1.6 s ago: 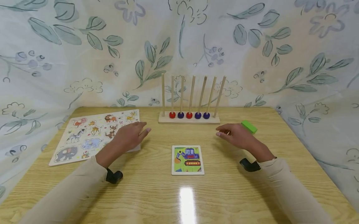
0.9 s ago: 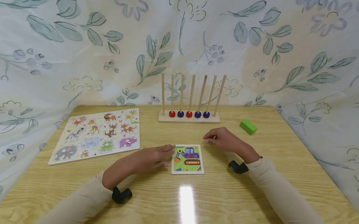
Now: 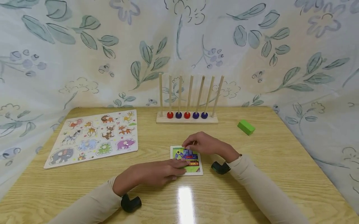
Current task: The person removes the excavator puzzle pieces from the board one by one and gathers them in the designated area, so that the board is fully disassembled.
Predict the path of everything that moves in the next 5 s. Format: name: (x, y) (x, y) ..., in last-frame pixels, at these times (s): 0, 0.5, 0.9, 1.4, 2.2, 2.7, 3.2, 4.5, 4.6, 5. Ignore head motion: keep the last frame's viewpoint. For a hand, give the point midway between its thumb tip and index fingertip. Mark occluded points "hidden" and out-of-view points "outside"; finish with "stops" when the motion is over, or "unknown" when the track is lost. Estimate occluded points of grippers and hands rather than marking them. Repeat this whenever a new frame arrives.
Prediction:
green jigsaw piece with excavator arm: (177, 152) (177, 152) (177, 152) (177, 153) (178, 154) (178, 154) (177, 152) (199, 143) (200, 142) (206, 142)
right hand: (186, 148) (182, 148) (179, 148) (177, 148) (179, 148) (177, 147) (178, 149) (201, 138) (202, 138) (208, 138)

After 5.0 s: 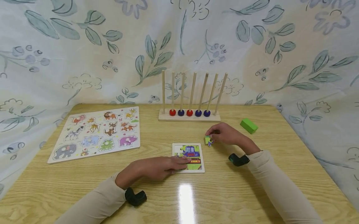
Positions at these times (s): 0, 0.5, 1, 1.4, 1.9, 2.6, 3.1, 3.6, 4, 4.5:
right hand: (210, 137) (213, 137) (214, 136) (214, 133) (207, 134) (193, 140) (186, 143) (182, 145) stops

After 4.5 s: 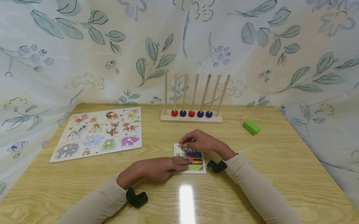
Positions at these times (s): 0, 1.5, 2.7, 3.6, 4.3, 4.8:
jigsaw piece with blue excavator cab: (188, 149) (188, 149) (188, 152) (194, 144) (205, 142) (212, 140)
right hand: (182, 146) (186, 144) (190, 152) (195, 142) (204, 138) (213, 137)

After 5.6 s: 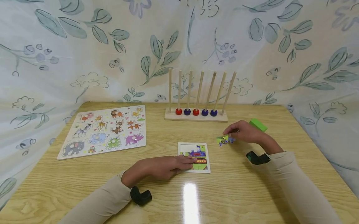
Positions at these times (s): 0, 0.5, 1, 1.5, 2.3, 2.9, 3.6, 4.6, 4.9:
right hand: (229, 136) (230, 137) (231, 136) (227, 136) (214, 138) (205, 145) (200, 147) (198, 148) (200, 144)

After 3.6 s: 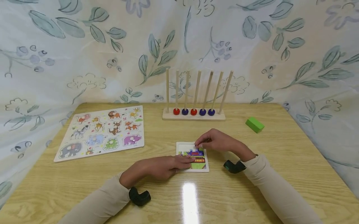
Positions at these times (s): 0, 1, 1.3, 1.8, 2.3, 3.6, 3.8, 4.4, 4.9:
green and blue corner jigsaw piece: (200, 149) (198, 147) (199, 146) (198, 145) (199, 147) (221, 143) (224, 141) (233, 141) (237, 141)
right hand: (198, 147) (197, 147) (198, 143) (197, 143) (198, 146) (222, 140) (225, 137) (234, 137) (238, 137)

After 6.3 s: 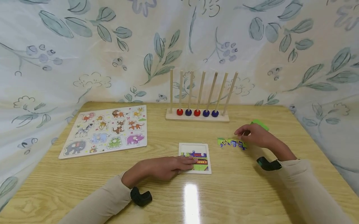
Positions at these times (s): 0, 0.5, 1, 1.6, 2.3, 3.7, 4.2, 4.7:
left hand: (190, 169) (191, 169) (192, 169) (184, 158) stops
right hand: (239, 137) (227, 138) (218, 141) (210, 144) (194, 150) (188, 153) stops

